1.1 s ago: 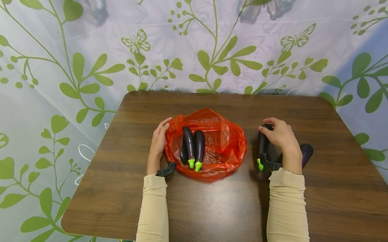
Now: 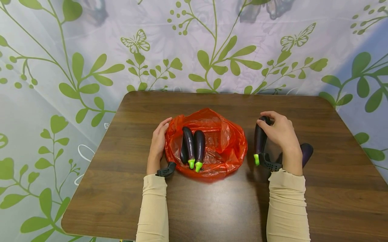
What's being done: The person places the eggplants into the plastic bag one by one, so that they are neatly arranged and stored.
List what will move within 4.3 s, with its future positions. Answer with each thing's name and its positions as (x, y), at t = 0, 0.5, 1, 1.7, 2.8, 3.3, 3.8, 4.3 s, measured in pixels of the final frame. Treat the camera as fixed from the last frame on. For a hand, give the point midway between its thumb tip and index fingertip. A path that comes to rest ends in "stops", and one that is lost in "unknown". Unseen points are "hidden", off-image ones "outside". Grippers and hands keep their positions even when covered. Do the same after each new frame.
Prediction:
dark purple eggplant with green stem: (261, 137) (258, 136) (256, 134) (250, 133) (242, 132) (234, 133) (229, 135) (224, 138)
right hand: (263, 117) (262, 114) (261, 112) (255, 111) (246, 111) (238, 113) (232, 114) (223, 120)

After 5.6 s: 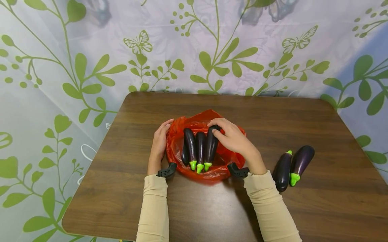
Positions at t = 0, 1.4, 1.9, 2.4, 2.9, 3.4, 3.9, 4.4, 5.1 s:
right hand: (213, 128) (210, 134) (211, 134) (212, 132) (219, 130) (226, 135) (226, 133) (227, 130) (238, 128)

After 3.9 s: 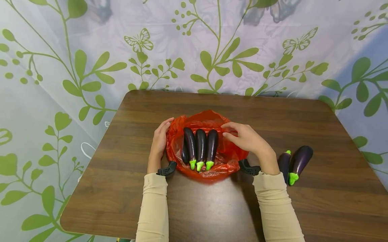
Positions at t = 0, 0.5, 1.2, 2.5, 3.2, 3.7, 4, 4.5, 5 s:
right hand: (226, 132) (228, 129) (238, 128) (272, 136) (298, 140) (305, 145) (306, 146) (308, 149) (310, 151)

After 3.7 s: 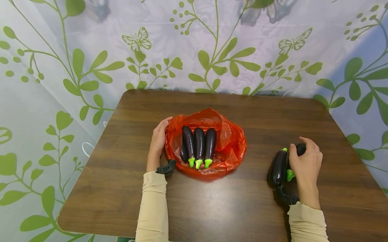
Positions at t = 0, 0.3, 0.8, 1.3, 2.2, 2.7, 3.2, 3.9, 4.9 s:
dark purple eggplant with green stem: (296, 159) (297, 158) (298, 159) (299, 159) (299, 159) (302, 156) (301, 153) (296, 142) (289, 134)
right hand: (301, 142) (302, 143) (304, 147) (306, 148) (306, 147) (308, 144) (308, 140) (303, 128) (297, 118)

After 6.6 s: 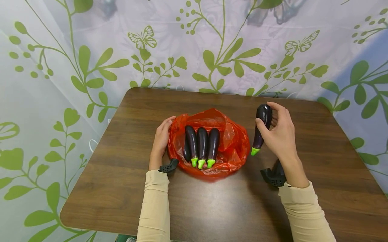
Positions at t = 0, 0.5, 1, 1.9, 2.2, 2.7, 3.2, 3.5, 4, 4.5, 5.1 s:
dark purple eggplant with green stem: (261, 127) (253, 124) (246, 123) (231, 134) (227, 137) (223, 143) stops
right hand: (266, 112) (258, 109) (250, 108) (236, 118) (233, 122) (227, 127) (227, 129) stops

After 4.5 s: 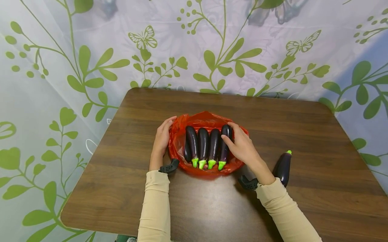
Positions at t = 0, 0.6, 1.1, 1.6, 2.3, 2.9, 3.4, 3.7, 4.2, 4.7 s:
right hand: (228, 130) (228, 132) (229, 133) (230, 133) (233, 136) (240, 137) (245, 137) (248, 138) (255, 140) (261, 140)

